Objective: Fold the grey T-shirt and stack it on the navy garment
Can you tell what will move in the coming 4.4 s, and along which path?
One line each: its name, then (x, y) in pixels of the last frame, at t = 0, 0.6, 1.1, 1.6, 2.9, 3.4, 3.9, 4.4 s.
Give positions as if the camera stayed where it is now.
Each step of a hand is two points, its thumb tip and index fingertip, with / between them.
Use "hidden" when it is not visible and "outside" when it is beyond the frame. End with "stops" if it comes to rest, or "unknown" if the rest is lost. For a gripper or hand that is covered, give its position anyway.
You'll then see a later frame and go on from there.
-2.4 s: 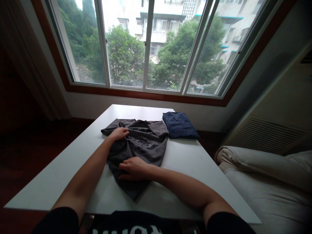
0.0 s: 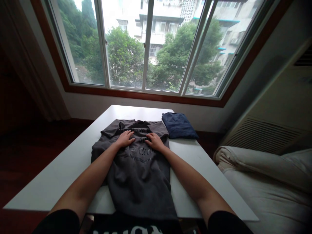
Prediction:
left hand: (136, 138)/(135, 132) (143, 150)/(143, 142) (140, 149)/(140, 147) (133, 142)/(131, 138) (130, 137)/(131, 138) (134, 142)/(135, 140) stops
right hand: (146, 141)/(147, 136) (150, 138)/(152, 135) (148, 137)/(147, 136) (143, 144)/(144, 141) (145, 141)/(144, 141) (144, 141)/(145, 141) (142, 143)/(142, 141) (142, 143)/(141, 143)

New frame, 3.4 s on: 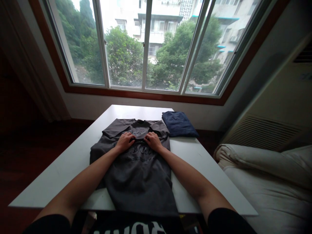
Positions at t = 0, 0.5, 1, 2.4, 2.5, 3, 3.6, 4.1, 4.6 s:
left hand: (135, 141)/(136, 139) (134, 140)/(136, 140) (135, 141)/(136, 141) (133, 140)/(133, 140) (133, 140)/(133, 140) (128, 136)/(126, 133) (122, 133)/(118, 133) (122, 134)/(118, 132) (121, 132)/(115, 132)
right hand: (144, 140)/(145, 139) (143, 142)/(143, 140) (143, 142)/(142, 141) (146, 141)/(145, 140) (146, 140)/(145, 139) (151, 136)/(153, 133) (151, 137)/(152, 133) (150, 138)/(151, 133) (149, 139)/(150, 134)

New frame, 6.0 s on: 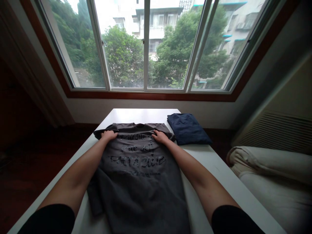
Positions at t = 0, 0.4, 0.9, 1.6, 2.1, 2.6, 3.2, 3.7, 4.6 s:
grey T-shirt: (137, 172) (138, 171) (138, 165) (136, 159) stops
left hand: (119, 134)/(114, 133) (131, 133)/(129, 129) (131, 129)/(128, 125) (129, 125)/(127, 122) (129, 130)/(128, 128) (128, 121)/(128, 119) (128, 123)/(126, 123) (126, 120)/(124, 119) unknown
right hand: (152, 135)/(153, 130) (147, 133)/(148, 129) (145, 130)/(147, 125) (146, 125)/(150, 122) (148, 130)/(151, 127) (149, 120)/(151, 119) (154, 124)/(154, 124) (153, 118)/(154, 116) (145, 127)/(147, 123)

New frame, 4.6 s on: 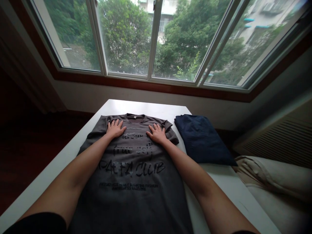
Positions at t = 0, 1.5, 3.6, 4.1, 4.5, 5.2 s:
grey T-shirt: (131, 175) (132, 166) (126, 172) (125, 177) (127, 174) (129, 172)
right hand: (147, 132)/(150, 126) (189, 124)/(190, 118) outside outside (213, 223)/(203, 214) (204, 217)/(201, 209)

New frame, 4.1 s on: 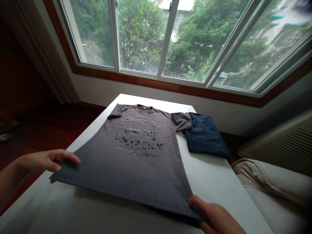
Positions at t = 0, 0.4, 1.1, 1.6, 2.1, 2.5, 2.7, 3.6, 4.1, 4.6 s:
left hand: (68, 161)/(78, 161) (83, 139)/(83, 139) (96, 140)/(94, 142) unknown
right hand: (203, 223)/(191, 212) (199, 179)/(193, 177) (194, 179)/(192, 176) (202, 197)/(193, 191) (202, 225)/(196, 226) (186, 210)/(196, 217) (171, 174)/(171, 177) (159, 140)/(159, 133) (160, 130)/(161, 126) (158, 121)/(159, 118)

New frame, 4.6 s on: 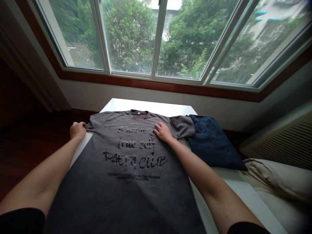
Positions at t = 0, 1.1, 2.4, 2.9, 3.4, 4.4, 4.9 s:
grey T-shirt: (134, 168) (137, 166) (135, 167) (136, 166) (135, 168) (125, 165) (122, 164)
left hand: (83, 127)/(84, 125) (109, 126)/(107, 122) outside outside outside outside outside
right hand: (155, 130)/(156, 125) (162, 128)/(163, 123) (165, 120)/(164, 122) (171, 124)/(172, 121) (167, 119)/(168, 115) (153, 108)/(154, 105) (139, 121)/(141, 116)

